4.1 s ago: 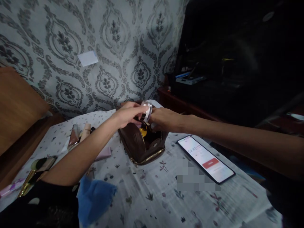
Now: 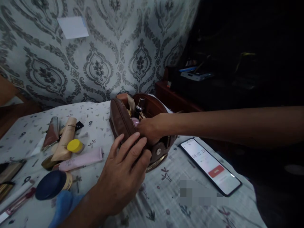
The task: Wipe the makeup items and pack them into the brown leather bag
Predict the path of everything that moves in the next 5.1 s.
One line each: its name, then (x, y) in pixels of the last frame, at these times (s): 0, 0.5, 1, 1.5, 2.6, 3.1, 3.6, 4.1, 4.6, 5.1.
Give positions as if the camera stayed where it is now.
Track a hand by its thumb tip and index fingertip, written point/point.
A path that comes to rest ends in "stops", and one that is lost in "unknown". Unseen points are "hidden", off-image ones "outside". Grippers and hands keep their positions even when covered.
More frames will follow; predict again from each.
blue cloth: (64, 206) (64, 206) (64, 206) (64, 206) (64, 206) (64, 206) (64, 206) (88, 211) (75, 162) (77, 168)
left hand: (143, 161)/(150, 153) (140, 162)/(149, 154) (139, 164)/(148, 155) (140, 164)/(149, 152) (142, 165)/(152, 157) (139, 164)/(153, 155) (103, 206)/(115, 191) outside/(74, 214) (54, 186)/(51, 174) (47, 183)/(52, 178)

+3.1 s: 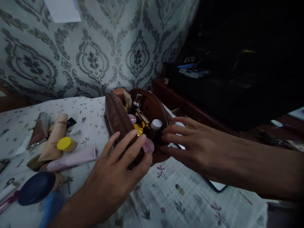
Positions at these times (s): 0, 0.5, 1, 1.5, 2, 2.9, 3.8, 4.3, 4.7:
blue cloth: (52, 206) (52, 206) (80, 213) (66, 161) (69, 167) (30, 144) (91, 156) (90, 158) (93, 158)
pink tube: (73, 159) (73, 159) (73, 159) (72, 159) (71, 159) (83, 147) (88, 149) stops
left hand: (135, 164)/(150, 155) (96, 209)/(108, 193) outside/(64, 218) (40, 189)/(36, 176) (32, 186)/(39, 179) outside (77, 166)/(88, 158) (79, 166)/(91, 158) (79, 165)/(87, 165)

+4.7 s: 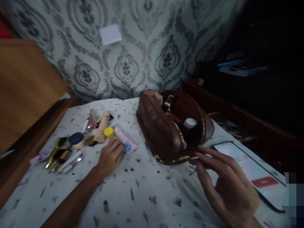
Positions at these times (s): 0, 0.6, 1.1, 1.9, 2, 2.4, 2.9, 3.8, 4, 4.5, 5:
blue cloth: (127, 148) (116, 149) (106, 146) (85, 143) (70, 148) (69, 153) (69, 153) (91, 184) (98, 161) (108, 169) (105, 166)
foundation bottle with black cap: (66, 145) (66, 145) (66, 145) hidden hidden hidden hidden (114, 170) (114, 166) (122, 173) (124, 175)
pink tube: (125, 139) (119, 139) (116, 146) (93, 169) stops
left hand: (121, 149)/(125, 150) (109, 150)/(113, 145) (98, 144)/(100, 134) (74, 143)/(77, 139) (62, 145)/(64, 144) (61, 148)/(58, 152) (63, 148)/(58, 150) (97, 170)/(100, 166) (93, 147)/(99, 147) (116, 171)/(119, 162) (112, 160)/(111, 167)
right hand: (197, 165)/(193, 155) (128, 157)/(122, 147) (130, 155)/(123, 148) (122, 164)/(117, 155) (123, 163)/(118, 154) (121, 159)/(117, 147) (119, 156)/(115, 144) (108, 187)/(109, 163) (108, 187)/(109, 167) (109, 192)/(115, 179) (113, 190)/(118, 185)

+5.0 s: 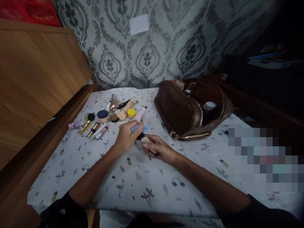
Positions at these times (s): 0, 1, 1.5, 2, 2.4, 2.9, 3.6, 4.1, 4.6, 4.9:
blue cloth: (136, 128) (129, 121) (137, 124) (147, 132) (138, 126) (132, 124) (135, 125) (148, 129) (143, 128) (153, 142)
foundation bottle with black cap: (146, 141) (146, 139) (147, 135) (151, 135) (151, 139) (148, 139) (148, 138) (153, 138) (155, 134) (157, 129)
left hand: (143, 123)/(140, 131) (130, 118)/(135, 116) (136, 122)/(138, 128) (147, 136)/(152, 130) (139, 127)/(139, 121) (136, 123)/(136, 124) (142, 125)/(142, 125) (147, 135)/(150, 124) (143, 132)/(148, 124) (154, 144)/(157, 136)
right hand: (142, 145)/(143, 145) (144, 139)/(140, 136) (149, 131)/(145, 128) (151, 128)/(151, 128) (149, 129)/(146, 128) (147, 133)/(143, 135) (148, 131)/(143, 133) (150, 127)/(150, 129) (152, 125)/(151, 127) (156, 122)/(149, 125)

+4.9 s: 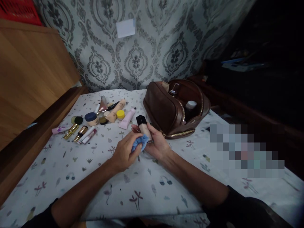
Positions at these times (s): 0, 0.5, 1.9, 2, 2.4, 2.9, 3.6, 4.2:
blue cloth: (140, 142) (130, 142) (187, 144) hidden hidden hidden hidden hidden
foundation bottle with black cap: (144, 129) (141, 126) (198, 106) (197, 108) hidden hidden hidden hidden
left hand: (141, 144)/(143, 136) (135, 132)/(135, 129) (184, 145)/(190, 132) (183, 144)/(192, 133) (182, 145)/(191, 133) (180, 147)/(191, 133) (180, 144)/(190, 131) (175, 144)/(189, 132)
right hand: (144, 122)/(136, 125) (142, 124)/(139, 118) (201, 106)/(197, 109) (200, 109)/(196, 112) (196, 112)/(198, 115) (194, 114)/(194, 116) (197, 110)/(191, 114) (192, 111)/(186, 99)

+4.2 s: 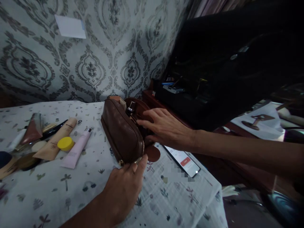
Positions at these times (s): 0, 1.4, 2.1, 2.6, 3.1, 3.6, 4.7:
brown leather bag: (130, 130) (126, 130) (124, 131) (123, 131) (126, 130) (127, 129) (132, 129)
left hand: (134, 176)/(145, 156) (132, 177)/(145, 155) (132, 176)/(144, 156) (133, 175)/(144, 156) (145, 133)/(149, 134) (148, 132)/(149, 135) (141, 127)/(143, 127)
right hand: (146, 135)/(140, 122) (147, 136)/(150, 124) (148, 134)/(154, 128) (149, 135)/(152, 127) (150, 134)/(151, 124) (152, 136)/(152, 124) (154, 129)/(151, 123)

